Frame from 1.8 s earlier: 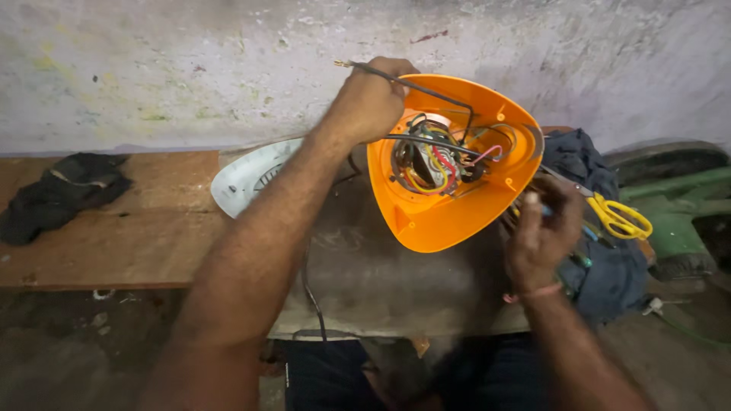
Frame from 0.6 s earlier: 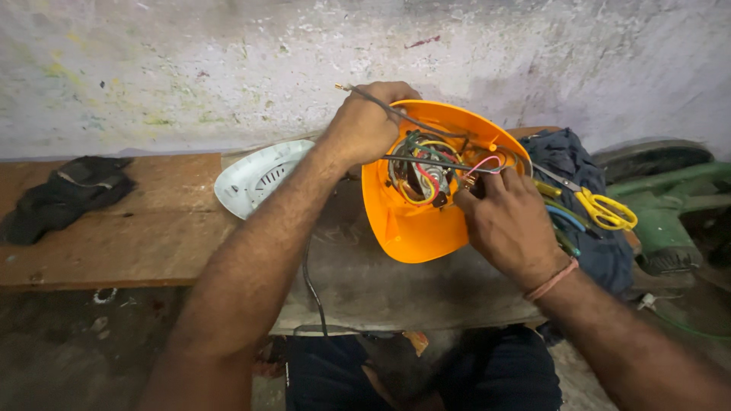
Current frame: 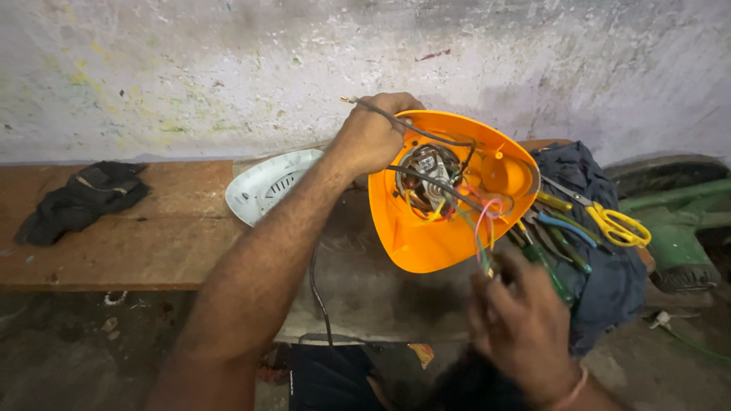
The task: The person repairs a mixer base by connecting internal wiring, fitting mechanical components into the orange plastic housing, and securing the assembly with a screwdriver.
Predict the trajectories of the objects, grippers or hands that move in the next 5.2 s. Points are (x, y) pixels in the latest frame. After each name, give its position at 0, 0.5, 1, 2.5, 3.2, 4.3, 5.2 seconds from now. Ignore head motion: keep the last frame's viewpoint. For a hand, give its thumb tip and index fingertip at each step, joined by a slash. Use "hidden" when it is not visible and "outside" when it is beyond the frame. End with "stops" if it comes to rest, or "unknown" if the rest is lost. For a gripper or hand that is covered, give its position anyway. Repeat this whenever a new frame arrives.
orange plastic mixer housing with motor: (450, 188) (453, 192) (457, 192) (450, 190) (445, 186) (449, 171) (456, 166)
yellow-handled screwdriver: hidden hidden hidden hidden hidden (658, 160) (472, 279)
black rotary switch with colored wires: (491, 272) (454, 289) stops
black power cord: (411, 127) (416, 132) (424, 131) (412, 192) (405, 174) stops
left hand: (399, 127)/(418, 113) (413, 132)/(427, 119) (413, 131)/(431, 117) (412, 123)/(421, 114) (403, 117)/(409, 106) (390, 108)/(408, 99) (397, 103)/(407, 96)
right hand: (476, 300)/(477, 279) (455, 342)/(460, 307) (398, 252)/(423, 196) (409, 297)/(391, 262) (540, 235)/(545, 223) (651, 162)/(658, 162) (481, 302)/(497, 296)

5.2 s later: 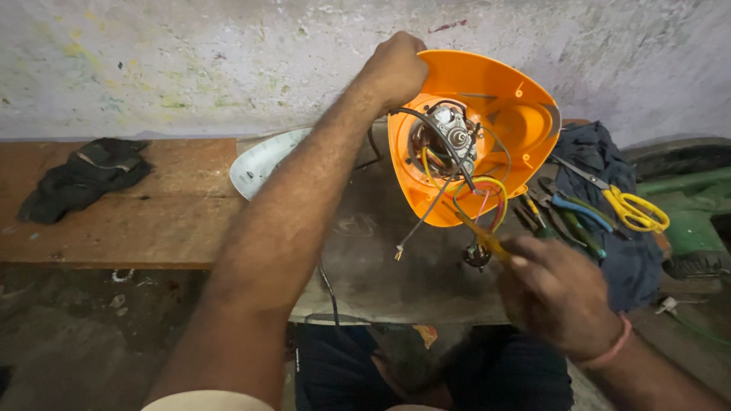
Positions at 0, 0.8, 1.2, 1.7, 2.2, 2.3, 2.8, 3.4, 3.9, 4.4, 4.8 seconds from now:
orange plastic mixer housing with motor: (472, 135) (472, 139) (474, 139) (474, 139) (474, 140) (474, 141) (474, 143) (472, 148) (469, 153) (470, 145) (467, 151)
yellow-handled screwdriver: (491, 242) (547, 283) (458, 198) (440, 192) (450, 174) (452, 170) (463, 168) (463, 170) (567, 225) (575, 204) (526, 190)
left hand: (414, 66)/(424, 60) (416, 70)/(428, 64) (420, 70)/(431, 63) (419, 74)/(429, 71) (419, 77)/(429, 71) (419, 75)/(430, 68) (419, 78)/(430, 71) (421, 86)/(434, 72) (422, 87)/(436, 74) (411, 77)/(429, 66) (416, 82)/(431, 70)
right hand: (498, 267)/(519, 256) (543, 314)/(582, 288) (470, 226)/(489, 208) (443, 216)/(455, 206) (464, 178)/(481, 164) (465, 168)/(483, 156) (479, 157)/(495, 151) (477, 170)/(492, 162) (590, 238)/(618, 239) (599, 216)/(630, 206) (531, 196)/(553, 181)

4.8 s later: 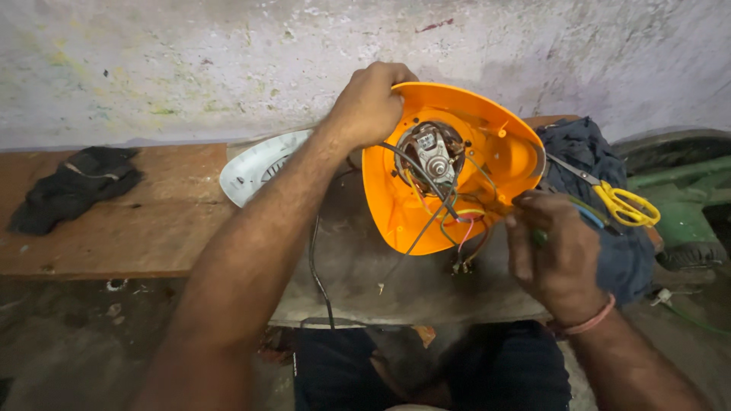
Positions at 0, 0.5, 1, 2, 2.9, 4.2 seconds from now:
yellow-handled screwdriver: (506, 209) (508, 225) (497, 230) (538, 200) (522, 190) (514, 177)
right hand: (512, 215)/(532, 201) (512, 235)/(529, 232) (506, 245)/(524, 241) (547, 213)/(566, 212) (527, 201)/(545, 191) (518, 196)/(514, 169)

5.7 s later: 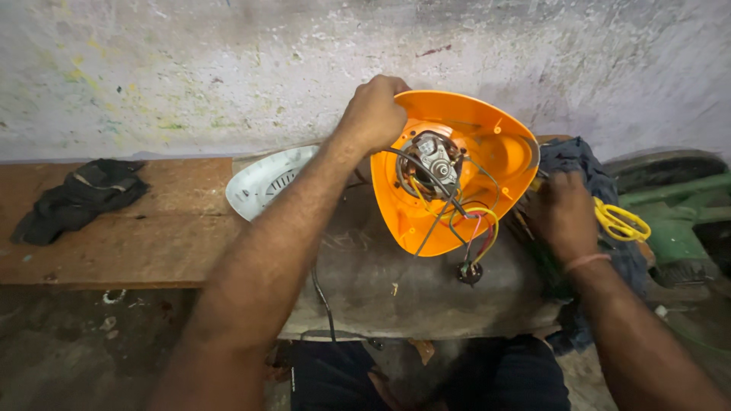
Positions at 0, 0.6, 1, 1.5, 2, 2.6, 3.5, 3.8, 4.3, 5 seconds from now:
right hand: (539, 195)/(548, 190) (486, 168)/(473, 155) (481, 167)/(470, 158) (470, 172)/(479, 165) (466, 186)/(479, 183) (472, 181)/(479, 179) stops

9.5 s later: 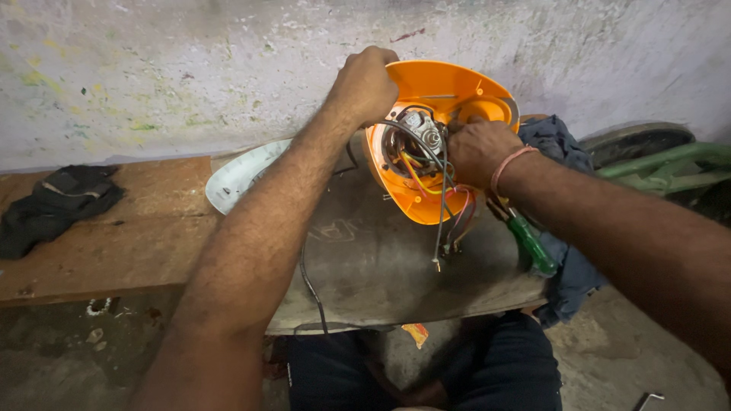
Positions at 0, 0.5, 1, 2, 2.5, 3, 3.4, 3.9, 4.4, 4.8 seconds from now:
orange plastic mixer housing with motor: (441, 140) (431, 142) (422, 134) (421, 130) (424, 131) (427, 129) (424, 127) (423, 128) (422, 122) (433, 129)
left hand: (381, 81)/(397, 67) (383, 79)/(400, 66) (462, 132)/(461, 123) (464, 127)/(456, 127) (467, 130)/(456, 121) (470, 130)/(460, 122) (468, 130)/(461, 126) (467, 128)/(463, 126) (468, 120)/(462, 121) (390, 100)/(383, 93)
right hand: (459, 164)/(467, 161) (508, 88)/(526, 67) (478, 83)/(482, 96) (482, 83)/(483, 97) (491, 91)/(492, 106) (494, 93)/(489, 107) (490, 91)/(487, 105) (489, 89)/(488, 104) (488, 84)/(490, 98) (489, 85)/(496, 98)

